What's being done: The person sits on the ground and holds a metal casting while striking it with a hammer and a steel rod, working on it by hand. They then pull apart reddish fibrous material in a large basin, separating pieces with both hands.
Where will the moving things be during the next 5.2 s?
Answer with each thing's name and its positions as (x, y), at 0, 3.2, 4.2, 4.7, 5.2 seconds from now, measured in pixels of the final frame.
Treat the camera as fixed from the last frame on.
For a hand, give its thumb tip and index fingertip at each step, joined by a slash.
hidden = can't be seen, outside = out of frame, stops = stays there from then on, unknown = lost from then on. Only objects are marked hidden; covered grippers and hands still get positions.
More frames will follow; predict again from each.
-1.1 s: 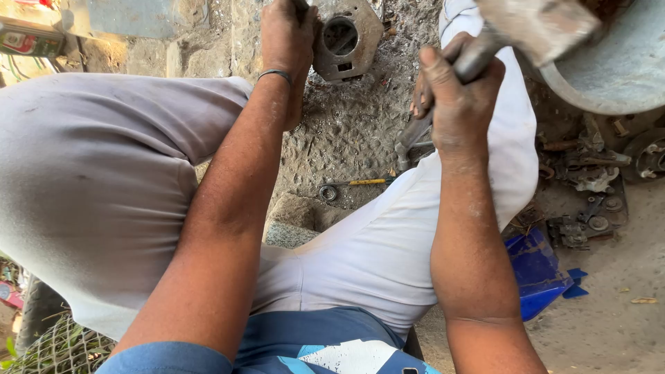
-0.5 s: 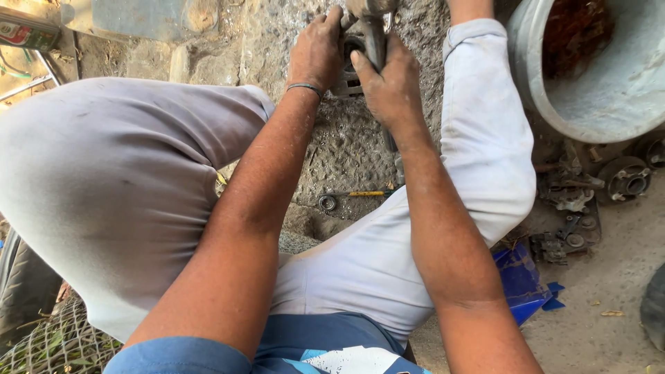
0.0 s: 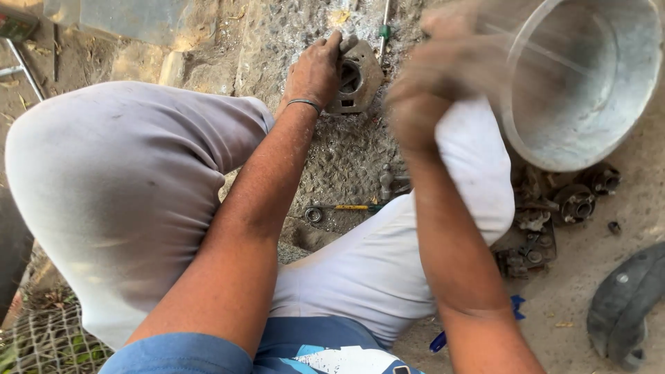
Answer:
steel-handled sledgehammer: (499, 47) hidden (436, 97) (436, 101) (458, 93)
short steel rod: (346, 46) (351, 50) (297, 40) (306, 46) (328, 41)
left hand: (337, 63)/(336, 49) (346, 67)/(340, 51) (320, 44)/(311, 37) (321, 50)/(313, 51) (333, 53)/(328, 41)

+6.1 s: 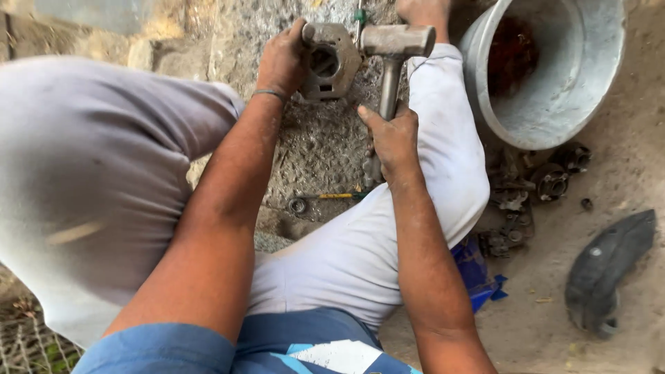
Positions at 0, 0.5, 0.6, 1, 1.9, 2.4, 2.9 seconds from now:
steel-handled sledgehammer: (393, 71) (402, 69) (402, 69) (400, 71) (656, 28) (383, 65) (413, 70)
short steel rod: (309, 35) (283, 30) (283, 31) (290, 39) (322, 30) (309, 35) (290, 39)
left hand: (315, 33)/(308, 29) (301, 34)/(294, 36) (300, 36)/(292, 39) (303, 36)/(293, 40) (322, 50)/(317, 31) (313, 43)/(310, 31) (305, 39)/(297, 43)
right hand: (368, 113)/(378, 113) (372, 90)/(382, 94) (370, 88)/(381, 93) (370, 92)/(381, 96) (660, 24)/outside (364, 116)/(380, 110) (378, 95)/(394, 99)

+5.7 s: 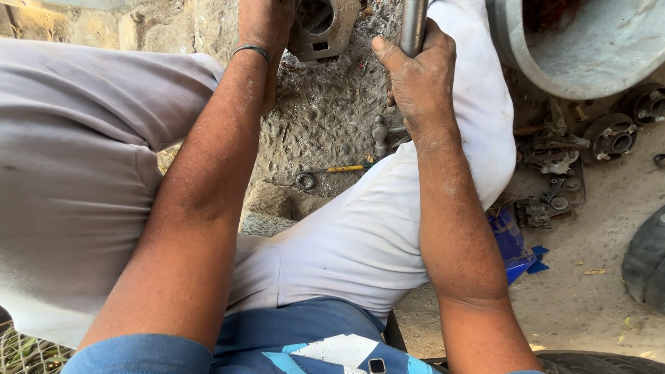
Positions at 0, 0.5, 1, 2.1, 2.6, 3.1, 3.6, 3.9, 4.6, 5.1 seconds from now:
steel-handled sledgehammer: (414, 23) (426, 6) hidden (486, 8) outside (437, 7) (394, 14) (422, 5) (425, 16) (428, 14)
right hand: (377, 43)/(396, 49) (392, 39)/(412, 37) unknown

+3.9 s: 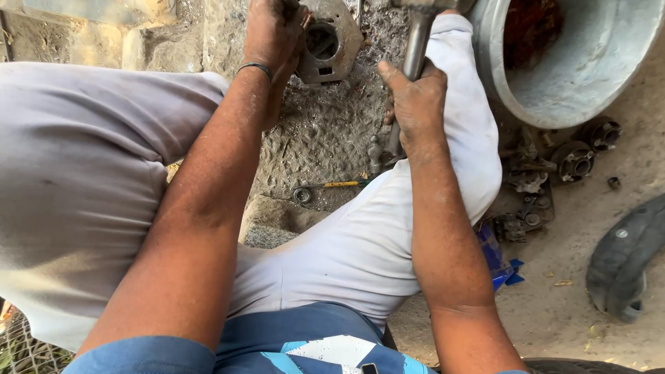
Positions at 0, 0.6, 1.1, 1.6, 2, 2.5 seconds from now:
steel-handled sledgehammer: (418, 42) (421, 51) (423, 49) (396, 37) (374, 26) (420, 41)
short steel rod: (290, 7) hidden hidden (328, 3) (325, 13) (296, 15)
left hand: (307, 6)/(299, 5) (300, 9)/(294, 13) (305, 17)/(301, 22) (325, 20)/(322, 4) (319, 26)/(322, 5) (308, 12)/(296, 3)
right hand: (381, 67)/(397, 76) (385, 71)/(400, 82) (392, 77)/(406, 83) (624, 12)/(637, 15) (369, 49)/(384, 38) (384, 72)/(401, 79)

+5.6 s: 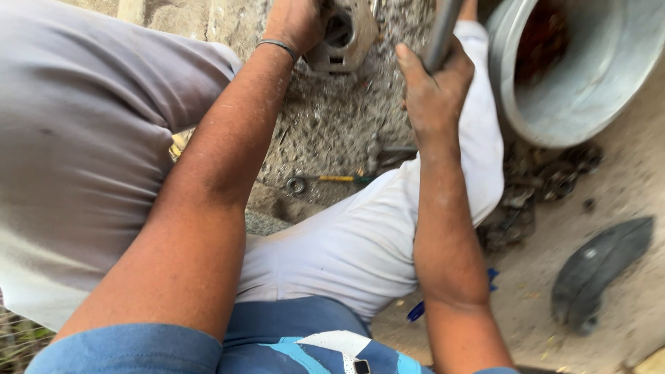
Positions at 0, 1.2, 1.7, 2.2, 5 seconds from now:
steel-handled sledgehammer: (444, 29) (417, 31) (351, 38) (366, 30) (484, 37)
left hand: (335, 5)/(330, 1) (330, 2)/outside outside (328, 2)/outside outside
right hand: (405, 52)/(421, 47) (391, 62)/(410, 57) (344, 77)/(361, 66) (354, 53)/(370, 46) (448, 54)/(452, 66)

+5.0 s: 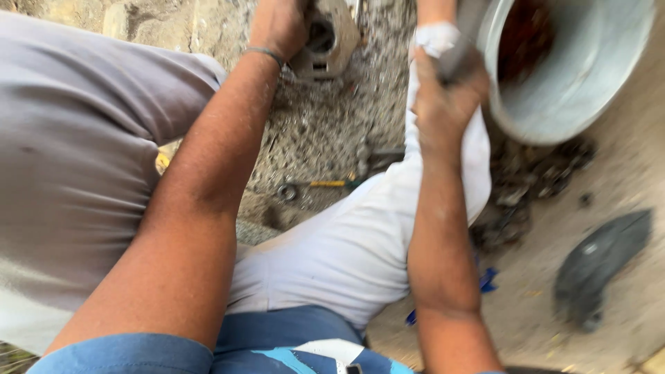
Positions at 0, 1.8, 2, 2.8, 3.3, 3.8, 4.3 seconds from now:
steel-handled sledgehammer: (464, 36) (473, 57) (471, 57) (535, 55) (385, 31) (421, 45) (430, 46)
short steel rod: hidden hidden hidden hidden (320, 5) outside hidden
right hand: (429, 55)/(435, 67) (448, 42)/(440, 67) (445, 46)/(435, 72) (495, 37)/(494, 57) (368, 70)/(381, 76) (385, 60)/(392, 73) (397, 59)/(400, 71)

